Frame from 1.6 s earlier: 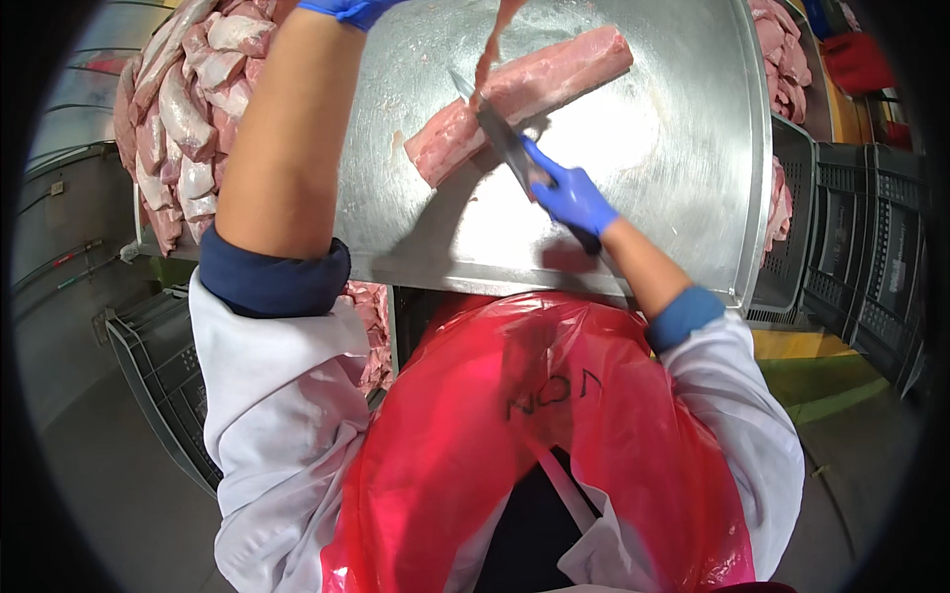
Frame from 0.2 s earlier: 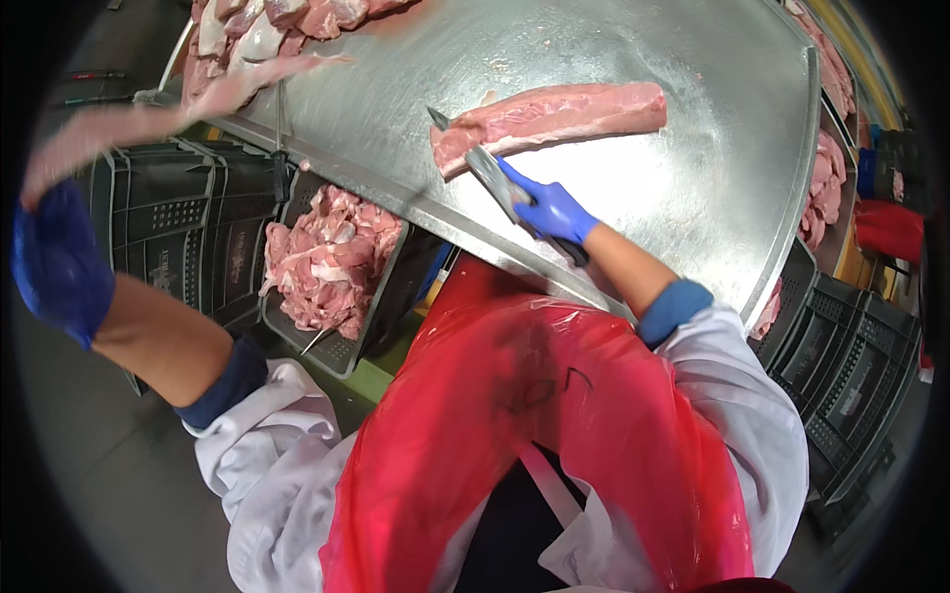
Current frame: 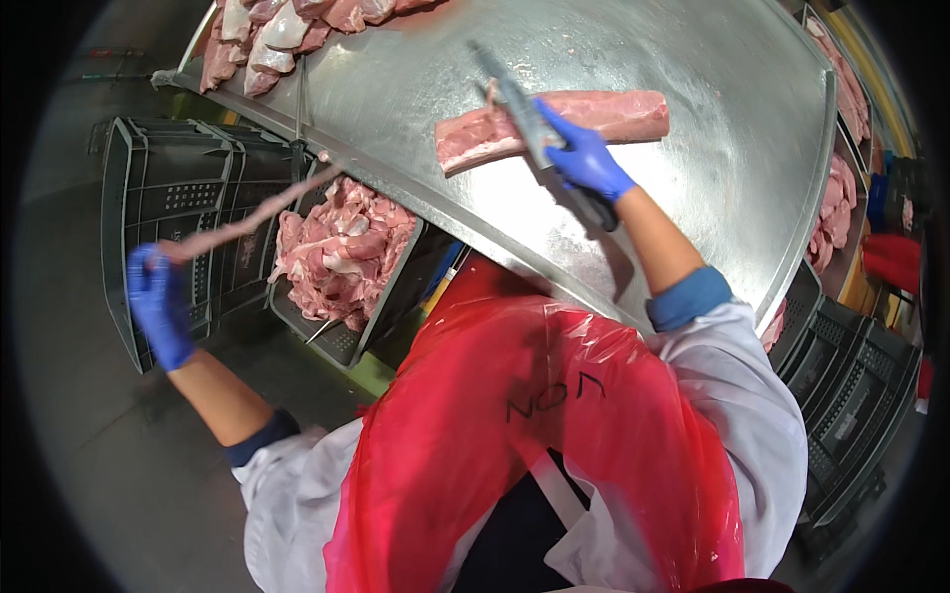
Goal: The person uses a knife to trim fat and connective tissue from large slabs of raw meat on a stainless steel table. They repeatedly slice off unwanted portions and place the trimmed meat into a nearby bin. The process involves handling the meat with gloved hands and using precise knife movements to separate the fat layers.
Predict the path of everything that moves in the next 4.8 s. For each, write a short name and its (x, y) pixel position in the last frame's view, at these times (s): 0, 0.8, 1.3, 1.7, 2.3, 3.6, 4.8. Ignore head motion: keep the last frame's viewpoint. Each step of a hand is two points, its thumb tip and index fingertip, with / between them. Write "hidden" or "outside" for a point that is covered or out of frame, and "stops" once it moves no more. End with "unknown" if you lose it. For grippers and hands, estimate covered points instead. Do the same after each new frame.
large black-handled knife: (540, 139) (603, 117) (539, 111) (603, 166) (556, 126) (571, 145) (720, 263)
long pink pork loin: (552, 123) (568, 148) (571, 161) (562, 146) (565, 153) (584, 158) (576, 164)
ragged strip of fat and meat: hidden (515, 121) (517, 119) (497, 115) (510, 122) (557, 100) (358, 259)
left hand: (167, 249)/(167, 242) (504, 119)/(494, 121) (503, 110)/(496, 113) (464, 105)/(450, 99) (493, 99)/(493, 104) (552, 36)/(540, 31) (345, 233)/(339, 204)
right hand: (551, 147)/(543, 99) (599, 125)/(613, 85) (553, 126)/(532, 94) (630, 183)/(593, 138) (568, 135)/(533, 105) (626, 156)/(580, 134) (723, 295)/(725, 244)

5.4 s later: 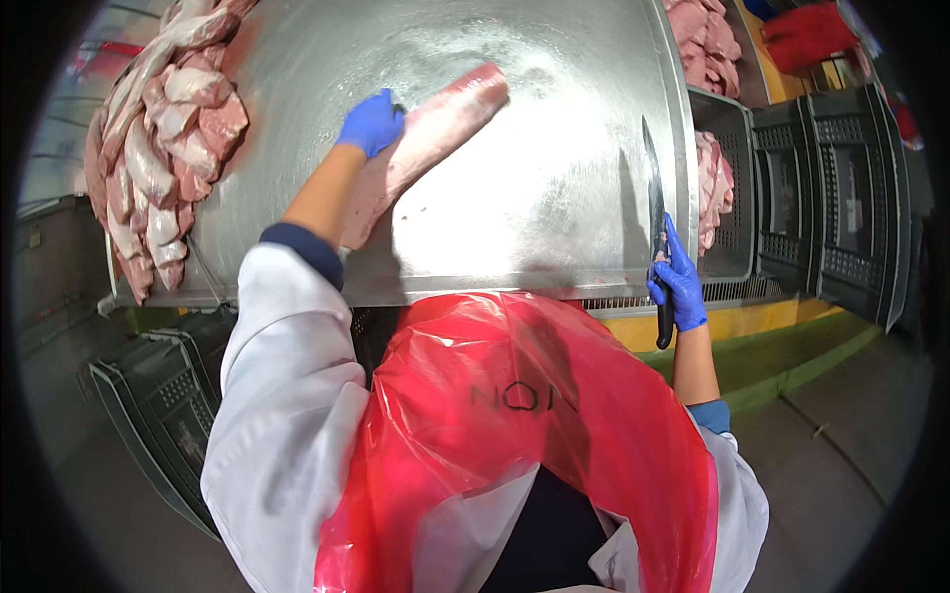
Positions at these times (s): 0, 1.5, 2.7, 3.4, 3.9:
large black-handled knife: (659, 234) (470, 157) (397, 189) (365, 252) (336, 309)
long pink pork loin: (420, 144) (383, 172) (375, 184) (381, 170) (381, 170)
wide tapered strip of meat: hidden hidden (363, 154) (309, 190) (139, 396)
left hand: (414, 128)/(398, 109) (409, 98)/(402, 101) (386, 70)/(384, 77) (286, 75)/(293, 75) (88, 394)/(84, 377)
right hand: (651, 266)/(663, 220) (459, 157)/(445, 120) (397, 197)/(382, 159) (371, 254)/(353, 218) (350, 305)/(327, 274)

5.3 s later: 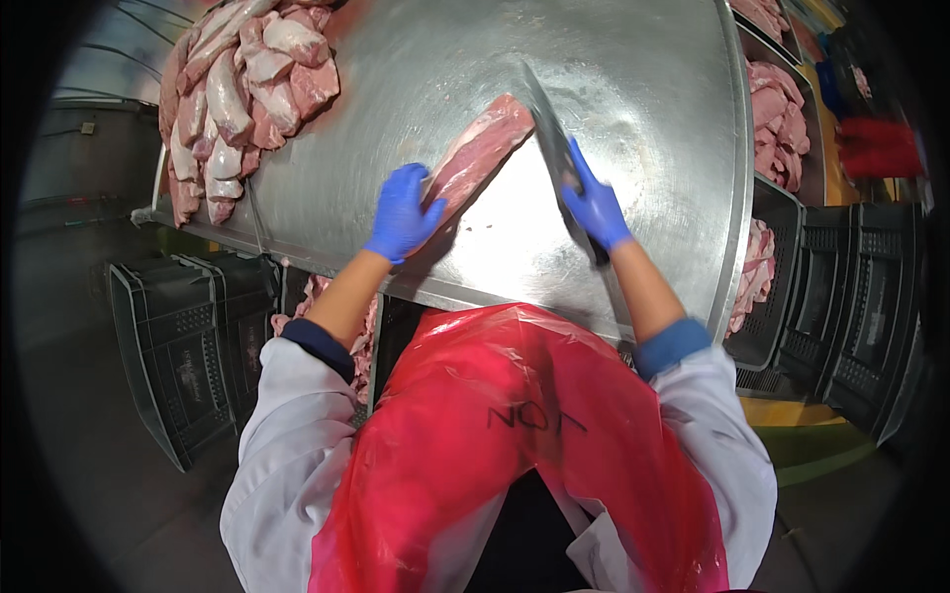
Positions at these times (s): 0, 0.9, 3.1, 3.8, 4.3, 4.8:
large black-handled knife: (564, 163) (593, 182) (470, 239) (437, 267) (407, 264) (466, 239)
long pink pork loin: (463, 166) (483, 171) (429, 195) stops
long strip of fat and sinew: hidden hidden (411, 165) (361, 217) (307, 260) (682, 238)
left hand: (450, 203)/(435, 173) (493, 139)/(473, 132) (390, 100)/(386, 103) (318, 118)/(320, 131) (224, 135)/(226, 148) (748, 369)/(777, 321)
right hand: (567, 183)/(577, 142) (591, 212)/(599, 161) (472, 247)/(460, 204) (442, 278)/(431, 236) (410, 276)/(399, 232) (466, 263)/(470, 216)

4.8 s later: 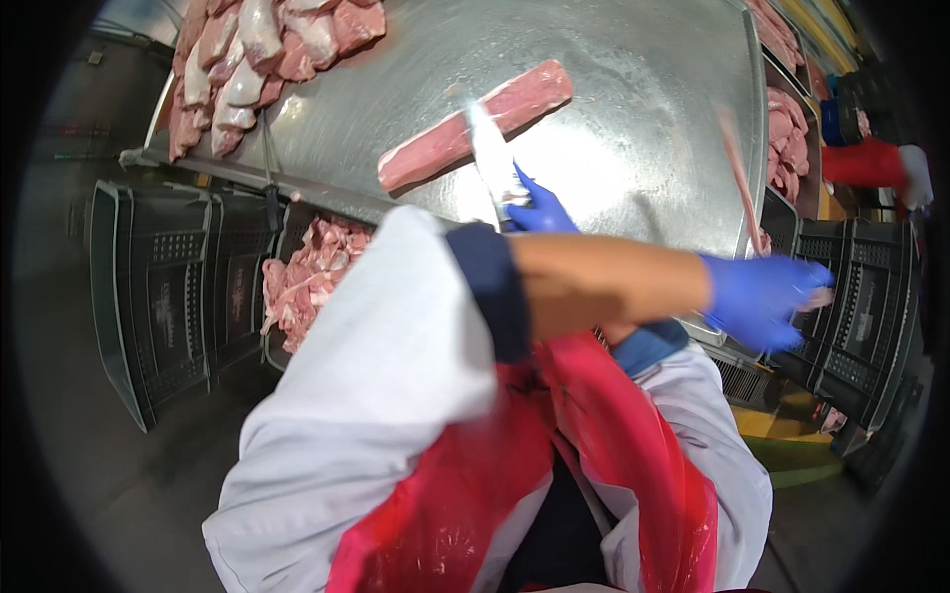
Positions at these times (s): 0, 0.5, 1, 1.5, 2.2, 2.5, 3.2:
large black-handled knife: (508, 190) (613, 145) (595, 145) (581, 215) (568, 108) (569, 130) (558, 175)
long pink pork loin: (472, 129) (494, 149) (492, 146) (494, 144) (505, 145) (506, 145) (496, 143)
left hand: (801, 317)/(817, 281) (527, 157)/(513, 143) (482, 153)/(475, 137) (485, 152)/(473, 138) (532, 93)/(531, 96) (536, 95)/(532, 101) (528, 68)/(523, 71)
right hand: (507, 212)/(513, 169) (613, 162)/(632, 123) (592, 154)/(608, 115) (582, 235)/(588, 187) (569, 103)/(571, 73) (570, 127)/(569, 95) (559, 171)/(548, 133)

